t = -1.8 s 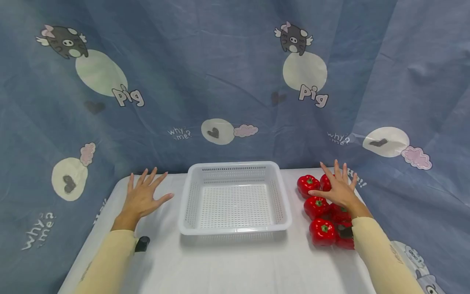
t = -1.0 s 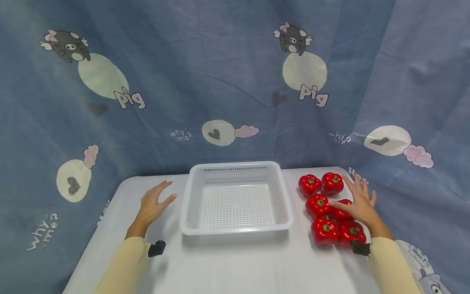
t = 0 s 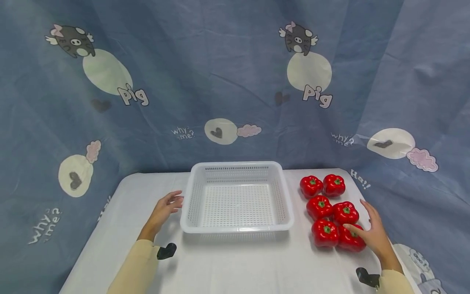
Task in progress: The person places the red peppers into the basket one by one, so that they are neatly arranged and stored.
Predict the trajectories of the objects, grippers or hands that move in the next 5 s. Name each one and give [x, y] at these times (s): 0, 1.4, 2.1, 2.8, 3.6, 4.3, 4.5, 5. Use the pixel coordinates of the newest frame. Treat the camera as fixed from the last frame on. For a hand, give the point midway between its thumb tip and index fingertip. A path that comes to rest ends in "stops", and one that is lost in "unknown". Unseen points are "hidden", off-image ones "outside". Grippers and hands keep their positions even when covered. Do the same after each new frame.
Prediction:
red bell pepper: [352, 238] [353, 237] [352, 237] [354, 237] [362, 229] [351, 208] [345, 202] [328, 191]
right hand: [345, 210] [344, 228] [344, 231] [347, 233] [356, 223] [345, 202] [338, 197] [321, 186]

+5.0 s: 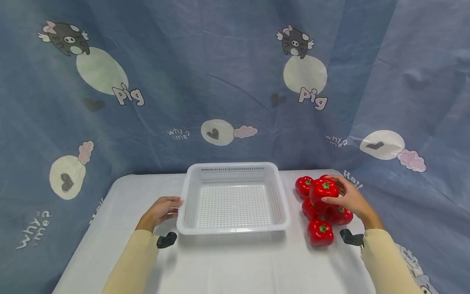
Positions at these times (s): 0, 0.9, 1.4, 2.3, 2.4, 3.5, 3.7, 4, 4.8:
red bell pepper: [324, 191] [300, 181] [285, 177] [259, 174] [256, 174] [231, 178] [227, 179] [221, 179] [210, 184]
right hand: [317, 186] [293, 178] [278, 173] [254, 170] [251, 170] [225, 173] [221, 175] [215, 175] [203, 180]

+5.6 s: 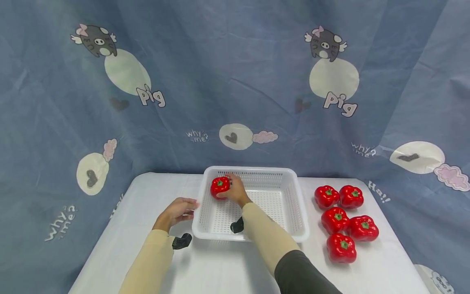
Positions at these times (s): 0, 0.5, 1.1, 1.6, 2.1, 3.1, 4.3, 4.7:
right hand: [215, 183] [218, 182] [233, 184] [253, 188] [272, 191] [327, 201] [353, 220] [354, 221]

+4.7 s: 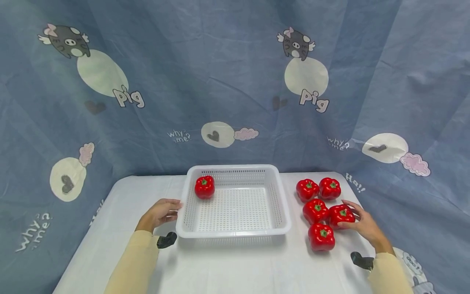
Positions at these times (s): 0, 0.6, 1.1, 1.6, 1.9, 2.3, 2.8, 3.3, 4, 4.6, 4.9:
red bell pepper: [342, 216] [342, 220] [343, 220] [346, 218] [348, 215] [348, 208] [343, 201] [331, 195] [314, 186] [289, 184] [281, 182]
right hand: [332, 211] [332, 217] [335, 219] [337, 215] [340, 212] [340, 205] [335, 197] [323, 191] [304, 185] [281, 182] [273, 180]

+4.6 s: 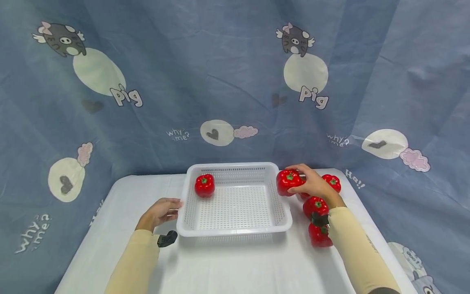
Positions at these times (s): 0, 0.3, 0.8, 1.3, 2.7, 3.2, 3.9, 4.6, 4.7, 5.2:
red bell pepper: [289, 182] [281, 180] [267, 178] [258, 181] [238, 181] [232, 182] [228, 184] stops
right hand: [281, 180] [273, 178] [260, 176] [251, 177] [230, 178] [225, 179] [221, 180] [219, 179] [219, 179] [227, 179]

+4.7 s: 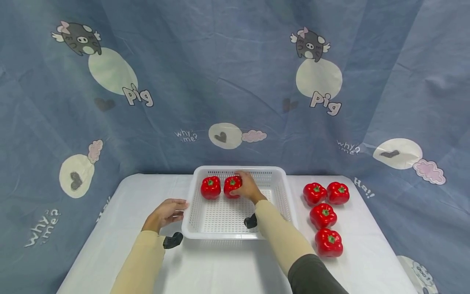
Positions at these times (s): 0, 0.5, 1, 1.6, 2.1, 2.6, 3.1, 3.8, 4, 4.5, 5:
right hand: [226, 182] [234, 182] [244, 182] [257, 185] [271, 189] [284, 195] [302, 200] [321, 220] [322, 225] [320, 233] [320, 237]

